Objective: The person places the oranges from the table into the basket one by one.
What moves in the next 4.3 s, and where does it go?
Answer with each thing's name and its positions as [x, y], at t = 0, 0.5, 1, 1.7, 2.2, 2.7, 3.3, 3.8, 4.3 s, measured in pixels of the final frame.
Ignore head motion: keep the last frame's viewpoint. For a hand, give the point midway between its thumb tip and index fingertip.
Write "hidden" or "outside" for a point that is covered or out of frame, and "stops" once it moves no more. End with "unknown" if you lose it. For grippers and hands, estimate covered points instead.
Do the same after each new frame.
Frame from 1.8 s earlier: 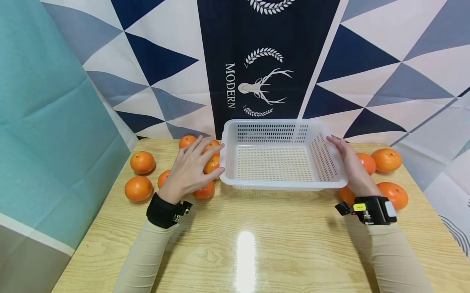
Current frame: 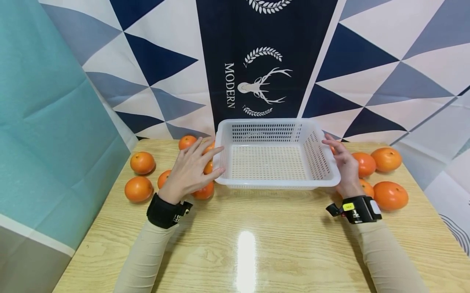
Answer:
left hand: [230, 159] [231, 158] [231, 160] [231, 160] [230, 159] [217, 154] [188, 163] [189, 174] [189, 182]
right hand: [335, 146] [333, 152] [334, 154] stops

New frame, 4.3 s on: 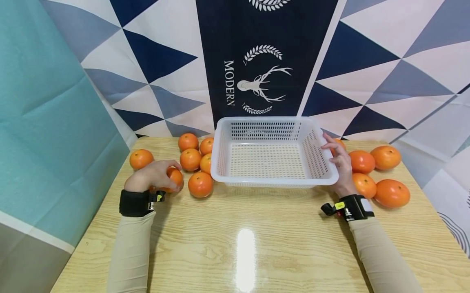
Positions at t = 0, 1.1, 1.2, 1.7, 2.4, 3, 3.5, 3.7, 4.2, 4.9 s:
orange: [171, 180] [172, 171] [174, 168] [173, 152] [182, 146] [209, 144] [223, 138] [231, 134] [249, 129] [258, 125]
left hand: [188, 180] [186, 171] [186, 168] [185, 151] [194, 145] [222, 144] [235, 140] [244, 136] [263, 132] [273, 127]

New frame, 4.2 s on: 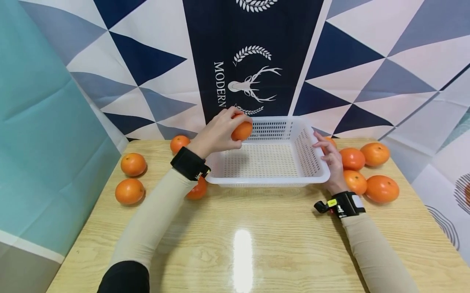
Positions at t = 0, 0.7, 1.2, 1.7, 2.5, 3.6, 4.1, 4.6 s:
orange: [240, 129] [250, 125] [265, 127] [278, 126] [285, 142] stops
left hand: [254, 132] [264, 127] [279, 128] [291, 127] [298, 141] [299, 142] [304, 134] [306, 127]

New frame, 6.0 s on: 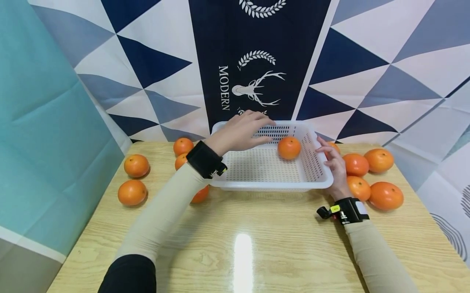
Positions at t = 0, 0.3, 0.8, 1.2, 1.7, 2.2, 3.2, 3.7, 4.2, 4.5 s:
left hand: [281, 132] [264, 133] [232, 134] [214, 137] [202, 143] [198, 155] [201, 161] stops

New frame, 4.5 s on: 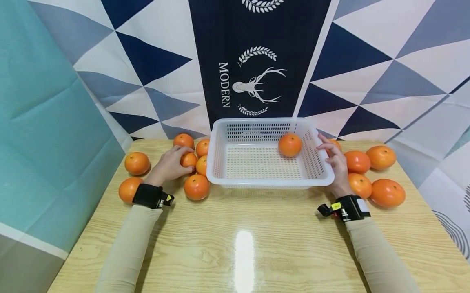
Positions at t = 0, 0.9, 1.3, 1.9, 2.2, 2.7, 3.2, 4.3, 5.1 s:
orange: [188, 162] [187, 149] [194, 143] [230, 135] [245, 130] [261, 133] [270, 138] [264, 144] [262, 144]
left hand: [201, 159] [199, 147] [208, 141] [244, 135] [259, 131] [275, 135] [283, 140] [278, 146] [276, 147]

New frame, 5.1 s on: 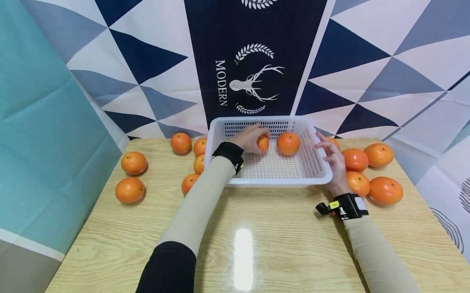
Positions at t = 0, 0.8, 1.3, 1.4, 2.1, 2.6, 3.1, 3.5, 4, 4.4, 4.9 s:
left hand: [274, 146] [275, 141] [274, 135] [274, 134] [261, 125] [225, 121] [198, 125] [190, 131] [192, 139] [195, 142] [195, 143]

